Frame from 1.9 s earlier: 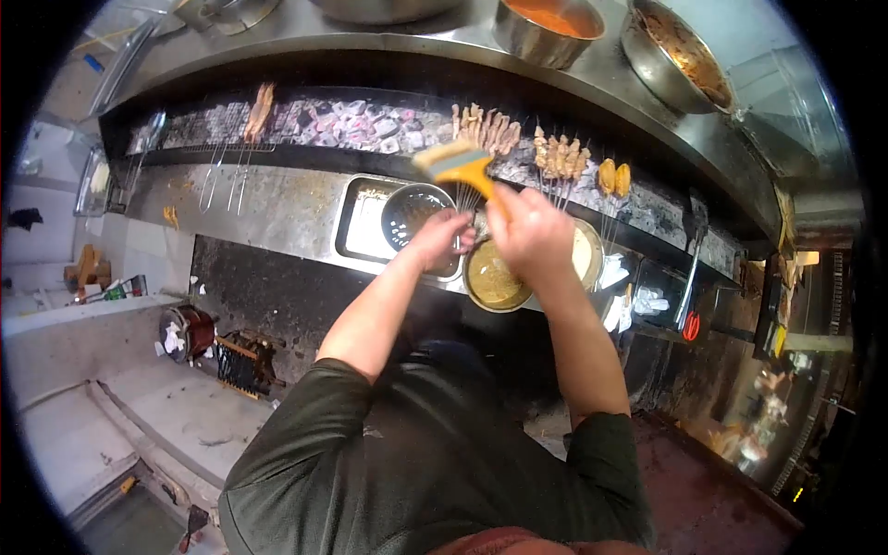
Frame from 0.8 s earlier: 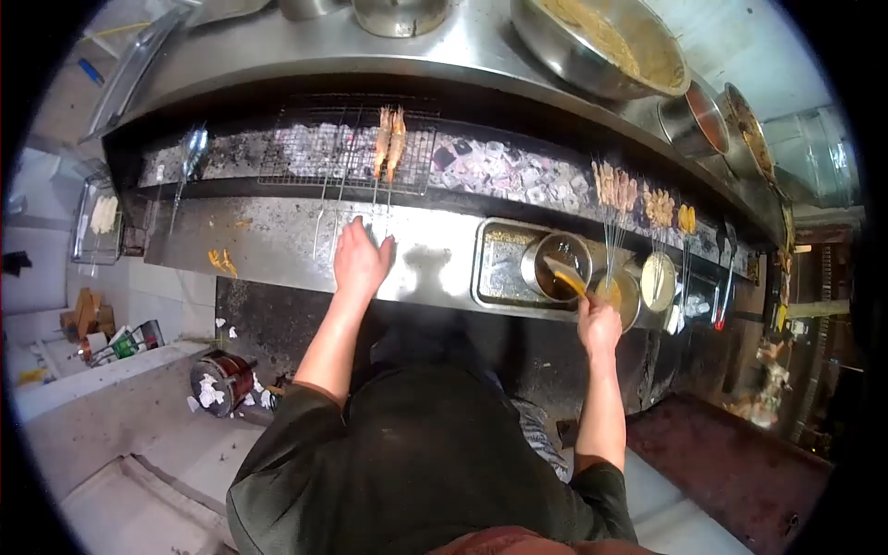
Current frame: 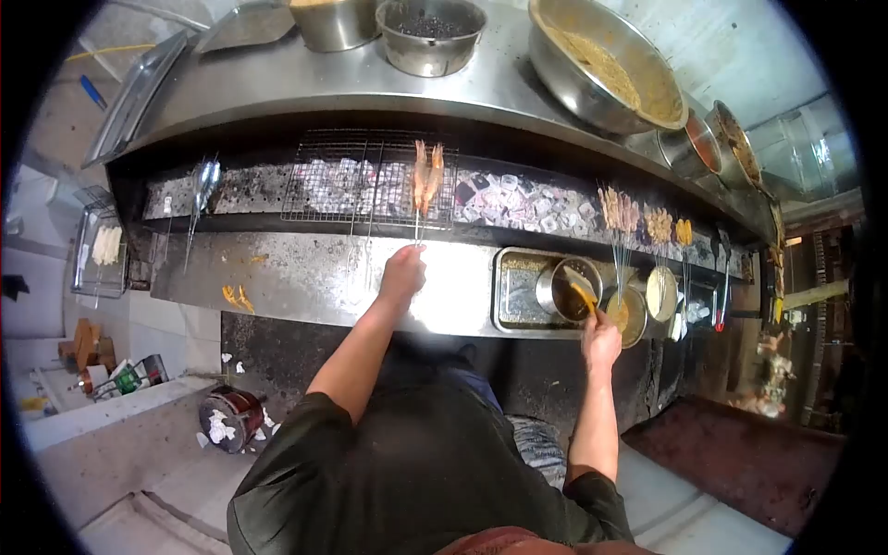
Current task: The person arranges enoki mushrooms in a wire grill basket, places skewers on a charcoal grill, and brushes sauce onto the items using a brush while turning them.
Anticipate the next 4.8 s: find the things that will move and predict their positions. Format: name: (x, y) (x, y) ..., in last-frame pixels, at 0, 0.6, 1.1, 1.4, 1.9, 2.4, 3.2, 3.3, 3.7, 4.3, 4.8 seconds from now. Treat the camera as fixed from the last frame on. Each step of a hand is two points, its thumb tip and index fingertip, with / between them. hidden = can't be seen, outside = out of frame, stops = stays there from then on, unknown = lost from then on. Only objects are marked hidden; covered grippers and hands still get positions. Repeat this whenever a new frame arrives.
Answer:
orange-handled basting brush: (583, 290) (425, 165) (419, 192) (433, 188) (463, 150) (432, 194) (541, 289) (525, 306) (523, 312) (472, 337) hidden
left hand: (421, 249)/(425, 252) (424, 252)/(432, 256) (416, 246)/(422, 251) (416, 254)/(412, 256) (430, 249)/(439, 252) (422, 249)/(435, 251) (425, 258)/(436, 263) (417, 258)/(428, 265) (402, 309)/(414, 314) (255, 367)/(257, 368) (160, 379)/(163, 378)
right hand: (593, 313)/(596, 309) (443, 188)/(450, 188) (434, 214)/(444, 215) (455, 206)/(464, 207) (488, 167)/(497, 167) (458, 210)/(465, 208) (560, 324)/(561, 326) (544, 334)/(544, 335) (521, 345)/(535, 330) (464, 341)/(485, 316) (160, 351)/(156, 339)

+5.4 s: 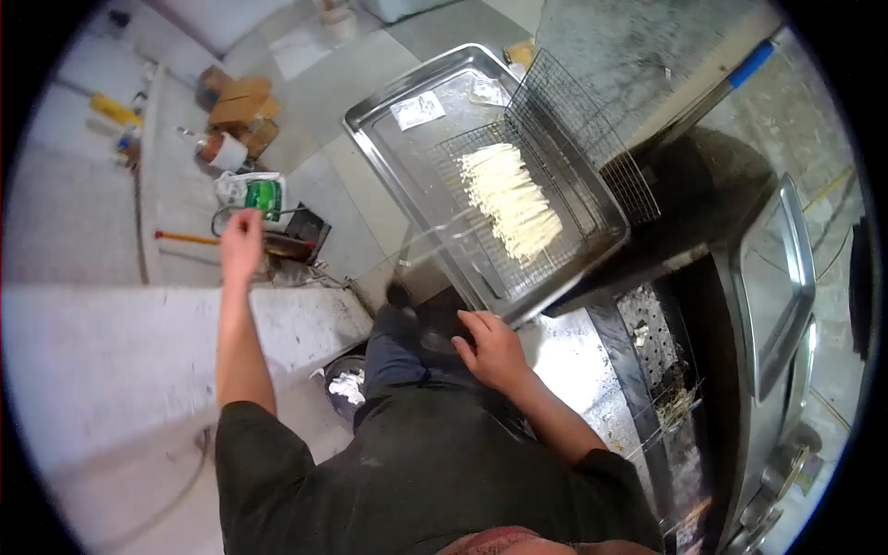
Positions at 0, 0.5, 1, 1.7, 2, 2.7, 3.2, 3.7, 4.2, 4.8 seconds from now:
left hand: (256, 215)/(254, 216) (256, 181)/(252, 187) (260, 105)/(257, 111) outside outside (544, 45)/(550, 48) stops
right hand: (461, 338)/(466, 314) (415, 185)/(436, 176) outside (478, 13)/(474, 16) (514, 34)/(511, 35) (543, 48)/(539, 52) (541, 49)/(538, 51) stops

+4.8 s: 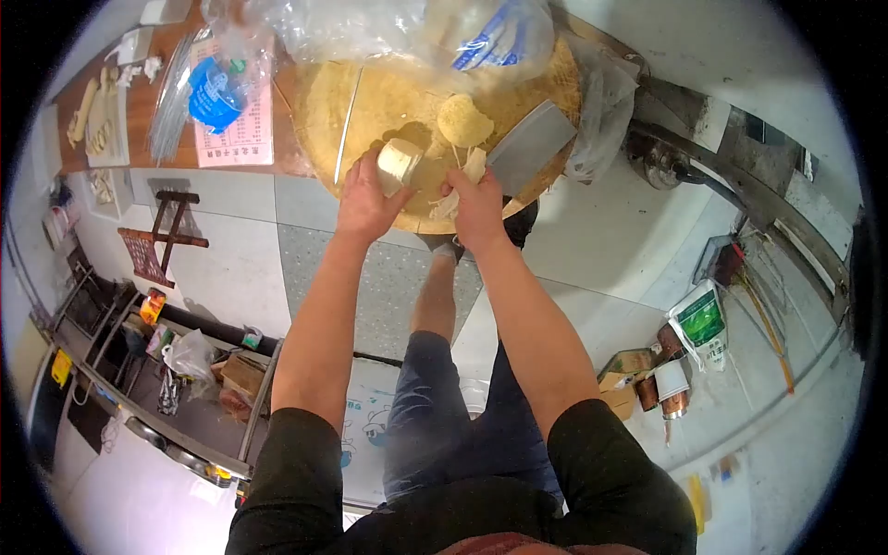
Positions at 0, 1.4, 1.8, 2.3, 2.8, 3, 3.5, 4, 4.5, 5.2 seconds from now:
thick enoki mushroom cluster: (397, 164) (396, 183) stops
small handful of enoki mushrooms: (463, 185) (740, 461) (805, 462) hidden hidden hidden hidden hidden hidden hidden
left hand: (401, 187)/(376, 146) (736, 472)/(736, 447) (802, 468)/(803, 462) unknown
right hand: (452, 169)/(453, 164) (735, 479)/(732, 459) (801, 468)/(804, 458) unknown

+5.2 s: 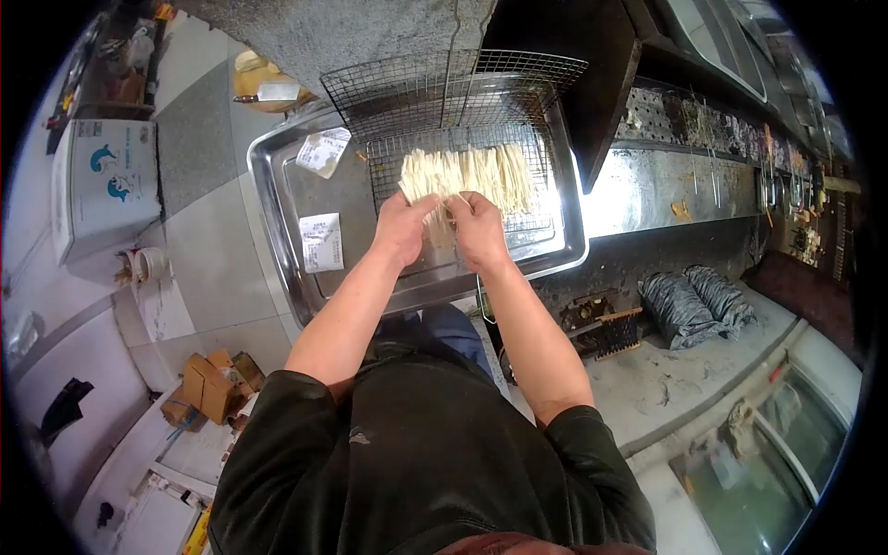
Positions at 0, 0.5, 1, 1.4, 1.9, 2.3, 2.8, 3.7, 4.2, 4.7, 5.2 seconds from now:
shiny hinged wire grill basket: (459, 183) (459, 183) (459, 183) (459, 183) (459, 183) (459, 183) (459, 183) (467, 184) (478, 187) (488, 200) (468, 188)
small handful of enoki mushrooms: (434, 205) (413, 203) (412, 198) (412, 193) (419, 188) (420, 187) hidden hidden hidden hidden hidden
left hand: (434, 195)/(437, 186) (423, 194)/(424, 185) (423, 187)/(422, 181) (425, 181)/(419, 179) (421, 179)/(418, 180) (421, 176)/(417, 183) (405, 173)/(400, 172) (412, 162)/(393, 158) (428, 136)/(421, 124) (487, 46)/(467, 28) (473, 271)/(484, 264)
right hand: (451, 198)/(448, 203) (470, 188)/(472, 185) (456, 180)/(466, 175) (459, 177)/(465, 179) (432, 195)/(433, 187) (436, 189)/(433, 182) (468, 166)/(469, 156) (547, 174)/(551, 166) (505, 295)/(498, 299) (503, 293)/(495, 300) (522, 288)/(496, 295)

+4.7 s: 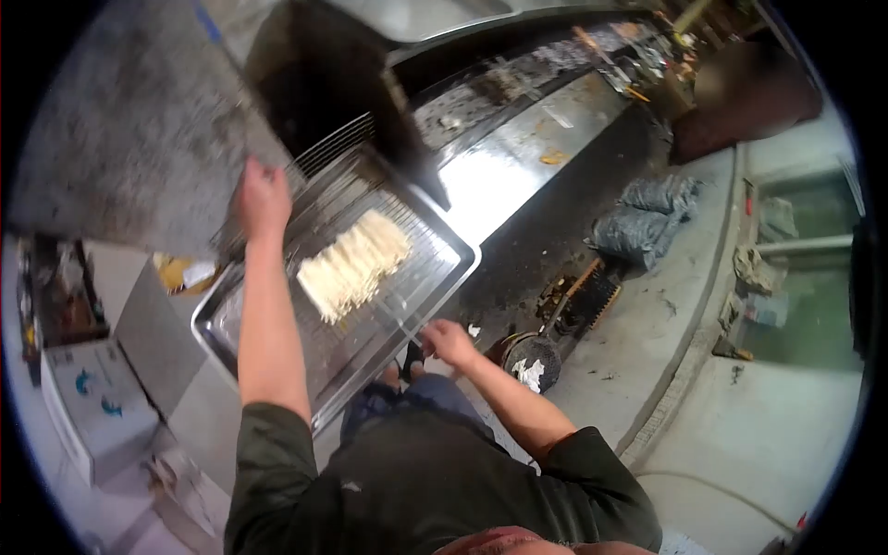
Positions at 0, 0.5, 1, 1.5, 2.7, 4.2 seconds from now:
dark wire grill rack: hidden hidden hidden (661, 80) (597, 47) (614, 34)
shiny hinged wire grill basket: (354, 266) (348, 266) (369, 269) (521, 201) (698, 115) (603, 40)
spread layer of enoki mushrooms: (354, 265) (354, 263) (364, 267) (498, 202) (698, 118) (592, 42)
left hand: (279, 166)/(264, 162) (380, 324)/(386, 314) (397, 375)/(395, 371) (598, 299)/(591, 284) (608, 76)/(605, 85) (622, 85)/(620, 86)
right hand: (425, 327)/(425, 337) (434, 313)/(420, 332) (444, 327)/(443, 337) (612, 292)/(599, 296) (722, 160)/(718, 160) (640, 68)/(636, 72)

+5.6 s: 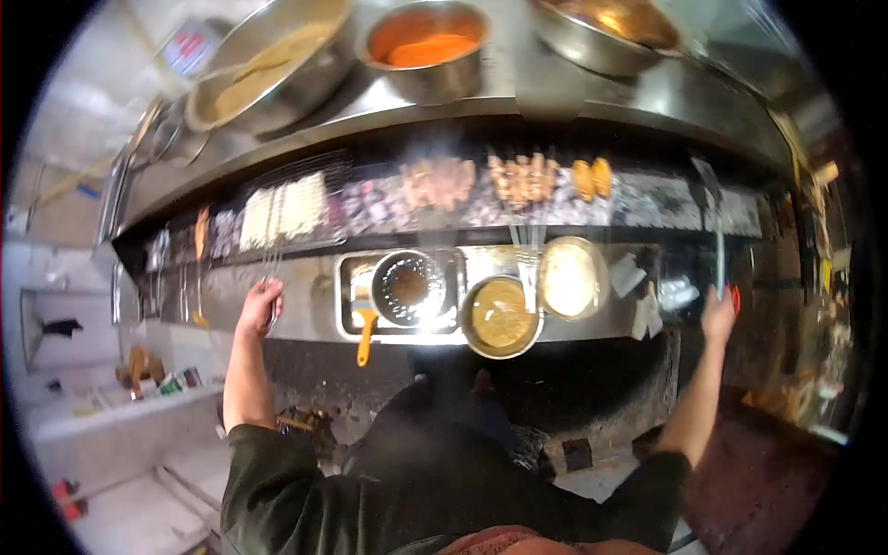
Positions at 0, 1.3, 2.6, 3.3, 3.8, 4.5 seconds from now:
shiny hinged wire grill basket: (286, 210) (167, 283) stops
spread layer of enoki mushrooms: (283, 210) (165, 287) stops
long metal charcoal shovel: (717, 236) (249, 225) (262, 225) (266, 226) (288, 232) (242, 219)
left hand: (279, 284)/(276, 286) (184, 356)/(179, 363) (184, 353)/(179, 359) (185, 353)/(180, 358) (183, 367)/(179, 353) (183, 358)/(181, 363)
right hand: (713, 287)/(719, 286) (265, 225)/(266, 217) (279, 235)/(277, 218) (279, 240)/(279, 222) (309, 238)/(308, 223) (254, 223)/(259, 219)

